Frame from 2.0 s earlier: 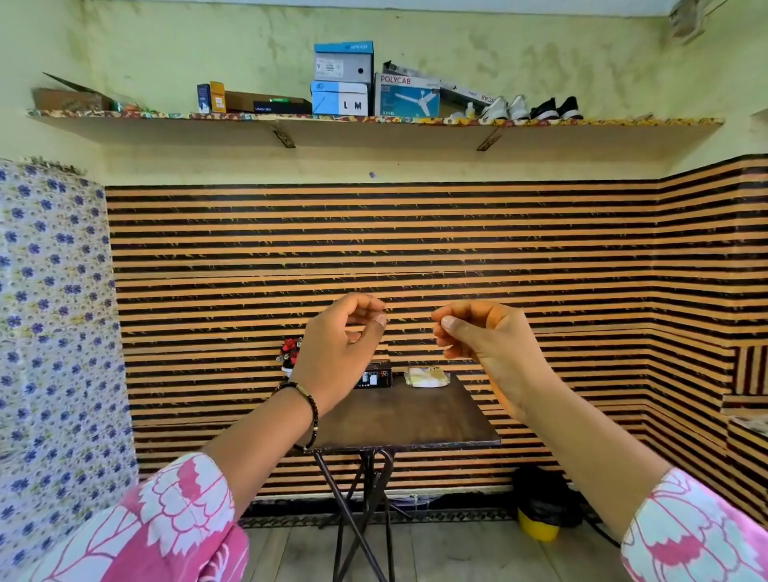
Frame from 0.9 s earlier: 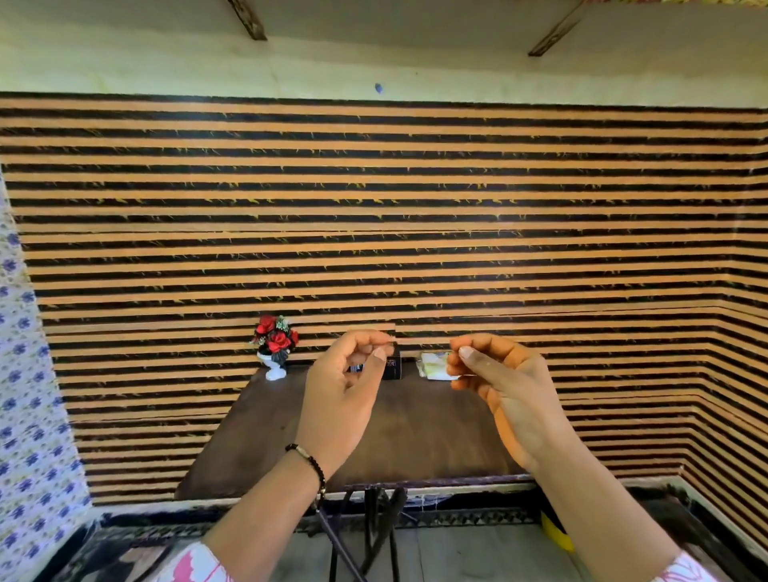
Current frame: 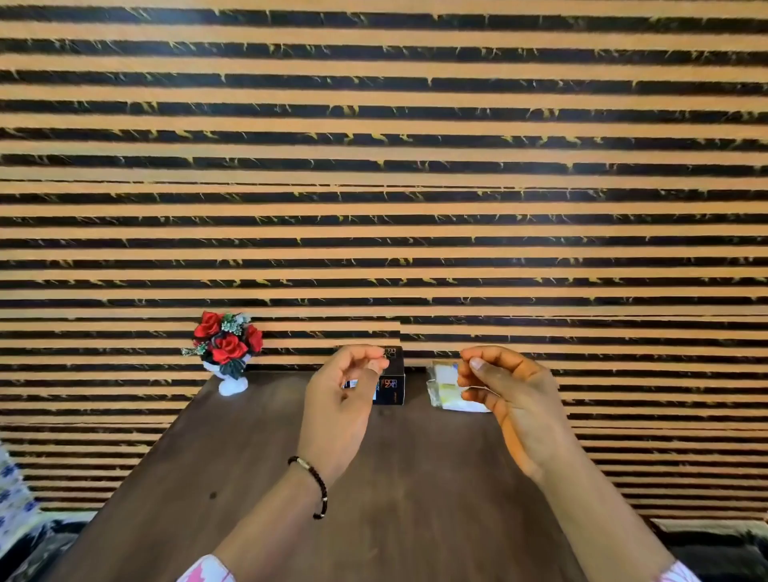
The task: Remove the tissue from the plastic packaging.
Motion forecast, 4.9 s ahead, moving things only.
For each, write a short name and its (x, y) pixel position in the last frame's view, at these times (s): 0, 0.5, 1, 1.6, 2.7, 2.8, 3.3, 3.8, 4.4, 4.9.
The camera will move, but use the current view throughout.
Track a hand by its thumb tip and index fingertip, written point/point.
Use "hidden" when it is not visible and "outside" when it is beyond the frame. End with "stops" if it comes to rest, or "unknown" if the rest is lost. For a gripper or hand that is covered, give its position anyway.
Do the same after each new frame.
clear plastic packaging with yellow print: (456, 389) (456, 389) (456, 389) (466, 388) (442, 479) (441, 476) (444, 483) stops
stack of white tissues with orange border: (456, 390) (456, 390) (456, 390) (466, 391) (442, 482) (441, 479) (445, 487) stops
left hand: (374, 364)/(388, 355) (384, 350)/(391, 344) (432, 377)/(432, 373) (444, 399)/(435, 397) (414, 497)/(398, 457) (425, 497)/(415, 451) (436, 506)/(428, 463) stops
right hand: (472, 361)/(458, 356) (462, 367)/(455, 362) (498, 385)/(495, 378) (504, 393)/(504, 389) (476, 485)/(483, 464) (459, 483)/(466, 460) (449, 480)/(460, 480) (456, 474)/(458, 483) (450, 471)/(450, 473) (448, 471)/(452, 471)

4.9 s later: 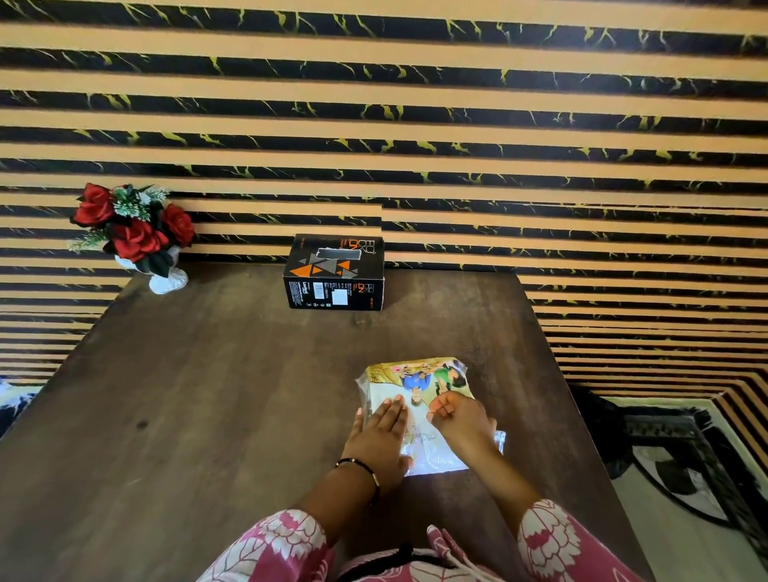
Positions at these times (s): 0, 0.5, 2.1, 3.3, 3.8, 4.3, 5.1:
clear plastic packaging with yellow print: (422, 412) (417, 392) (424, 385) (436, 395) (442, 415) (464, 428) (379, 411)
stack of white tissues with orange border: (422, 415) (416, 395) (421, 379) (420, 382) (432, 411) (447, 423) (478, 403)
left hand: (409, 449)/(406, 398) (406, 422)/(399, 370) (432, 421)/(438, 424) (468, 430)/(468, 424) (432, 411)/(429, 396) (347, 405)/(341, 398) (311, 412)/(314, 427)
right hand: (430, 406)/(434, 403) (436, 390)/(434, 388) (431, 445)/(423, 432) (453, 415)/(445, 411) (439, 419)/(447, 413) (476, 432)/(481, 428) (513, 421)/(508, 399)

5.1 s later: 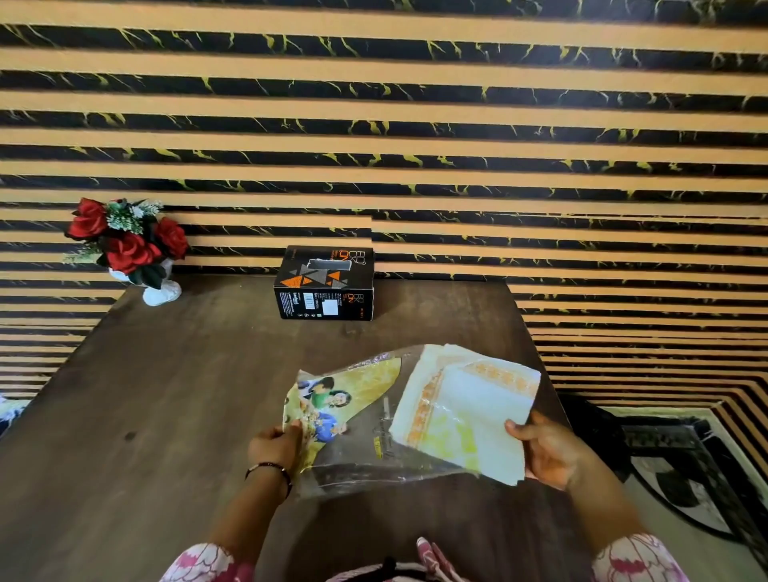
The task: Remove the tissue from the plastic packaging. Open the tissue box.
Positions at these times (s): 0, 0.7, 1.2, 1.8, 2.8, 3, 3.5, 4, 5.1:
clear plastic packaging with yellow print: (366, 420) (349, 427) (347, 444) (303, 467) (152, 426) (141, 427) (119, 431) stops
stack of white tissues with orange border: (466, 412) (497, 412) stops
black tissue box with orange triangles: (325, 282) (325, 282) (325, 282) (325, 282) (325, 282) (325, 282) (325, 282) (326, 285) (289, 422)
left hand: (298, 421)/(301, 437) (281, 448)/(285, 457) (337, 499)/(330, 460) (299, 518)/(279, 490) (104, 453)/(97, 439) (147, 413)/(142, 396) (272, 317)/(258, 301) (281, 311)/(272, 293) (208, 435)/(188, 412)
right hand: (498, 429)/(494, 407) (450, 472)/(443, 472) (404, 485)/(391, 474) (345, 516)/(322, 492) (227, 499)/(223, 479) (274, 465)/(274, 446) (347, 315)/(361, 302) (352, 313)/(366, 297) (370, 467)/(359, 457)

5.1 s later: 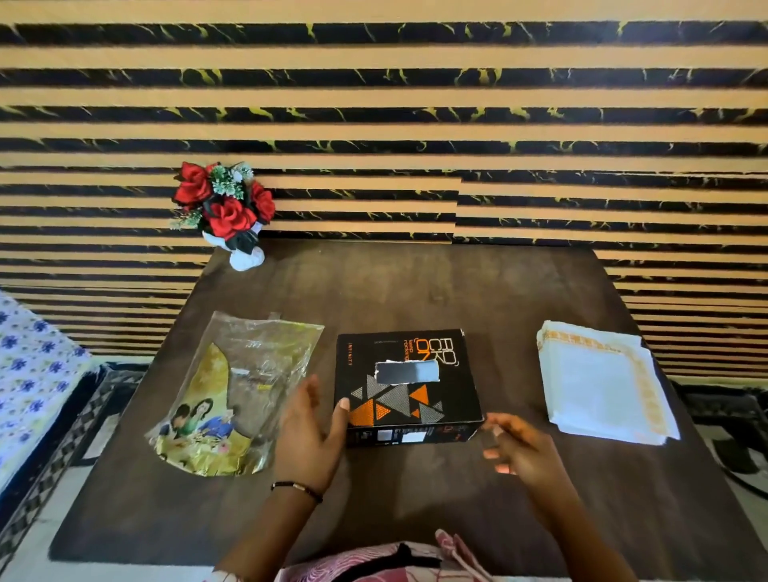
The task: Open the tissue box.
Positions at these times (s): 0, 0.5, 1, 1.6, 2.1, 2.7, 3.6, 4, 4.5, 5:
left hand: (345, 398)/(318, 375) (472, 397)/(444, 344) (477, 387)/(448, 338) (488, 390)/(457, 339) (487, 389)/(457, 342) (485, 387)/(455, 337) (497, 427)/(459, 341) (492, 429)/(460, 341) (486, 426)/(459, 344) (484, 424)/(460, 342)
right hand: (495, 431)/(482, 422) (486, 391)/(475, 390) (474, 347)/(466, 329) (493, 346)/(483, 342) (515, 402)/(502, 369) (526, 417)/(511, 363) (504, 442)/(481, 440) (486, 364)/(479, 341) (466, 352)/(460, 330) (482, 381)/(491, 353)

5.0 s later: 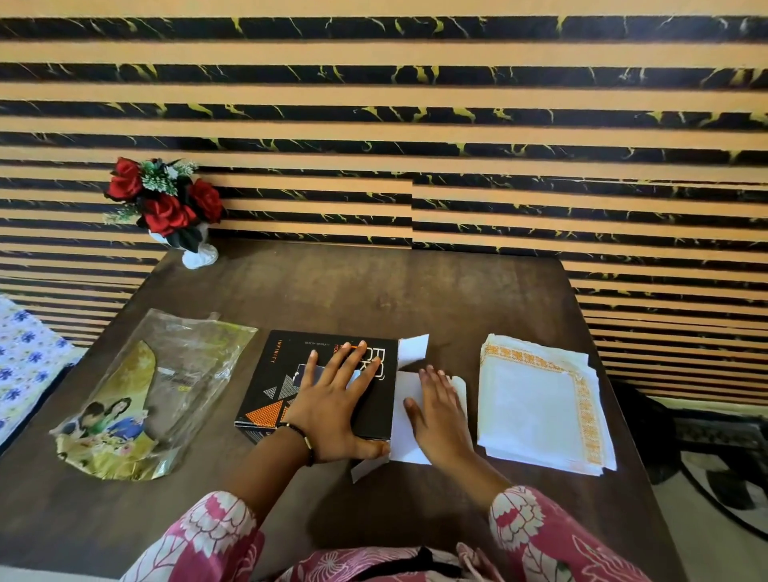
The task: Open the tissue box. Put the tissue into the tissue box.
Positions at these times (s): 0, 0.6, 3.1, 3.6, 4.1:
stack of white tissues with orange border: (544, 402) (544, 402) (411, 389) (437, 403) (458, 399)
right hand: (408, 395)/(425, 365) (431, 394)/(427, 368) (487, 354)/(444, 358) (536, 377)/(471, 373) (510, 382)/(474, 408)

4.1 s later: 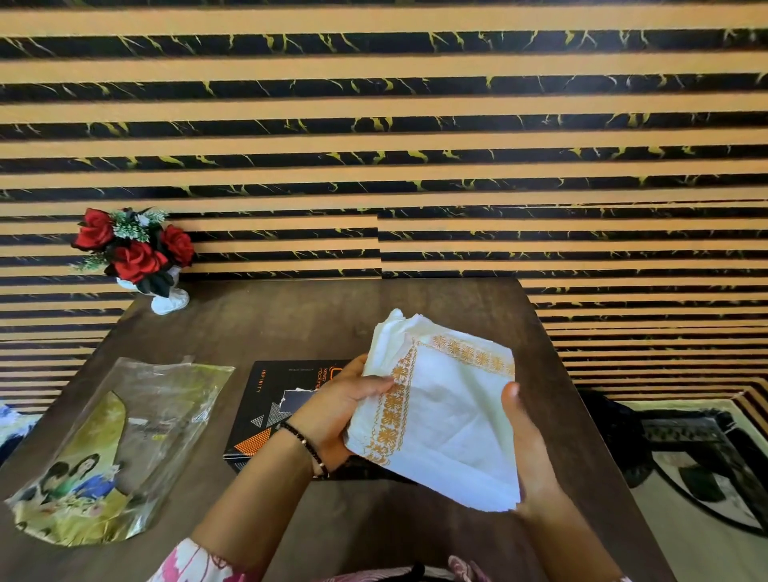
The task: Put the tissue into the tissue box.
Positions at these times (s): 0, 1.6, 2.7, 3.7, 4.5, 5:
stack of white tissues with orange border: (438, 409) (457, 485) (433, 457) stops
black tissue box with orange triangles: (300, 416) (303, 434) (303, 432) (303, 431) (297, 431) (296, 433)
left hand: (400, 385)/(402, 357) (358, 456)/(366, 404) (366, 482)/(397, 423) (372, 429)/(376, 395) (363, 426)/(375, 401) (381, 440)/(388, 451)
right hand: (482, 387)/(453, 415) (492, 462)/(476, 444) (453, 446)/(459, 414) (463, 431)/(457, 419) (463, 445)/(460, 428) (461, 462)/(465, 429)

